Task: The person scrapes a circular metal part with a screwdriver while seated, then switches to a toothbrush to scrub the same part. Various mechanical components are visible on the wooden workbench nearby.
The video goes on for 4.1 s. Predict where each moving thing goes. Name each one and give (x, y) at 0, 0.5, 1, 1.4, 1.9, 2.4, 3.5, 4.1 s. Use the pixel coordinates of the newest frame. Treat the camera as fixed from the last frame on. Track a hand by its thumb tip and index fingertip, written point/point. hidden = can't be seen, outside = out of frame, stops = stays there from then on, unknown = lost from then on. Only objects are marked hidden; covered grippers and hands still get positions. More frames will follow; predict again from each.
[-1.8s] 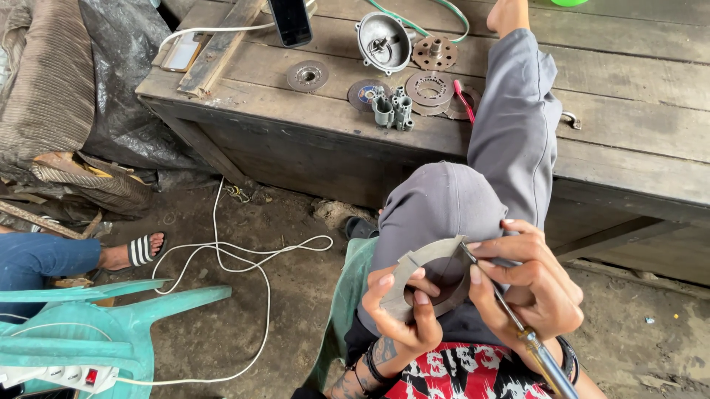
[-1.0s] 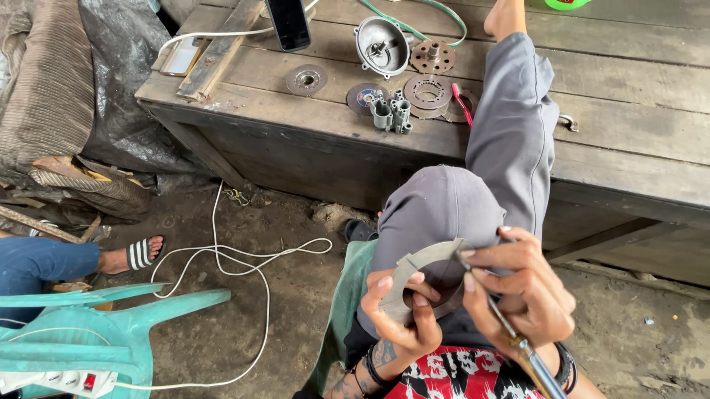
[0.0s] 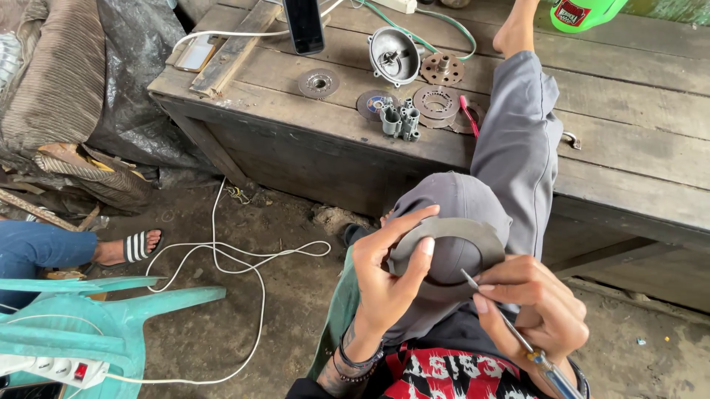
gray metal ring plate: (447, 258) (454, 274) (458, 274) stops
screwdriver with translucent blue handle: (532, 354) (527, 354) (528, 350) (515, 351) (511, 340) (508, 351) (511, 349) (514, 343)
left hand: (426, 237)/(434, 211) (445, 260)/(451, 251) stops
right hand: (475, 293)/(486, 293) (478, 281)/(489, 283) (474, 281)/(487, 290) (475, 276)/(486, 296) (477, 271)/(487, 285) (478, 278)/(483, 296) (479, 278)/(486, 295) (480, 269)/(488, 289)

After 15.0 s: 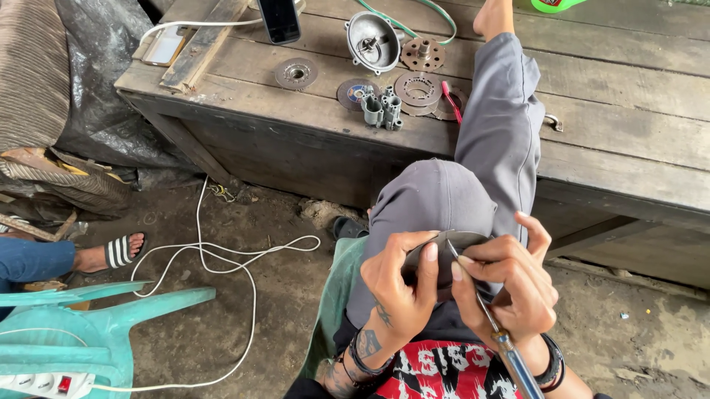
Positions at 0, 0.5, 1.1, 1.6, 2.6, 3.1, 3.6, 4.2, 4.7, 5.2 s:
screwdriver with translucent blue handle: (500, 336) (499, 332) (496, 342) (498, 335) (507, 345) (559, 329) (513, 347) (511, 338) (515, 334) (505, 340)
left hand: (431, 245)/(431, 238) (431, 246)/(433, 238) (429, 247)/(430, 236) (430, 246)/(430, 238) (430, 248)/(432, 241) (449, 241)/(461, 209) (423, 263)/(430, 234) (428, 258)/(437, 237) stops
right hand: (460, 259)/(469, 280) (459, 253)/(469, 275) (456, 264)/(468, 286) (457, 257)/(469, 278) (462, 270)/(470, 290) (498, 273)/(507, 281) (484, 281)/(484, 283) (466, 264)/(472, 278) (472, 259)/(474, 276) (464, 265)/(472, 284)

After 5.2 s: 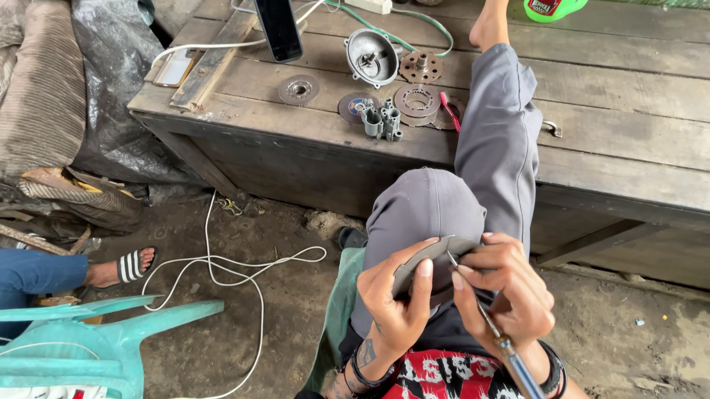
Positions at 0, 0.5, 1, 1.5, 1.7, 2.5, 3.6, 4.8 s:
screwdriver with translucent blue handle: (501, 341) (503, 333) (505, 331) (502, 341) (508, 331) (508, 324) (510, 339) (515, 338)
right hand: (459, 269)/(468, 287) (464, 263)/(474, 279) (464, 256)/(472, 275) (458, 270)/(469, 284) (462, 265)/(472, 275) (472, 257)/(477, 267) (463, 272)/(473, 286) (463, 273)/(471, 282)

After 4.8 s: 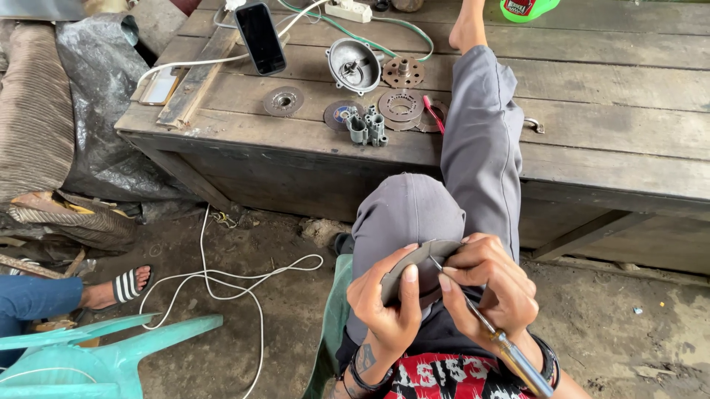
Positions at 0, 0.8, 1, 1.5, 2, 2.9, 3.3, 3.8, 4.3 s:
gray metal ring plate: (424, 276) (423, 275) (425, 274) (424, 275) (417, 279) (410, 282) (410, 281) (411, 280) (418, 283)
screwdriver with translucent blue handle: (497, 336) (496, 334) (501, 333) (496, 333) (551, 314) (544, 301) (541, 307) (540, 309) (549, 271)
left hand: (409, 266)/(411, 249) (409, 267)/(411, 250) (411, 266)/(411, 249) (411, 266)/(413, 249) (399, 268)/(405, 254) (387, 301)/(376, 263) (389, 281)/(405, 248) (389, 282)/(407, 254) (397, 284)/(412, 257)
right hand: (444, 275)/(453, 284) (442, 274)/(451, 281) (445, 273)/(454, 282) (444, 269)/(454, 278) (512, 250)/(526, 252) (478, 271)/(461, 265) (474, 271)/(456, 264) (473, 270)/(455, 262) (486, 243)/(467, 241)

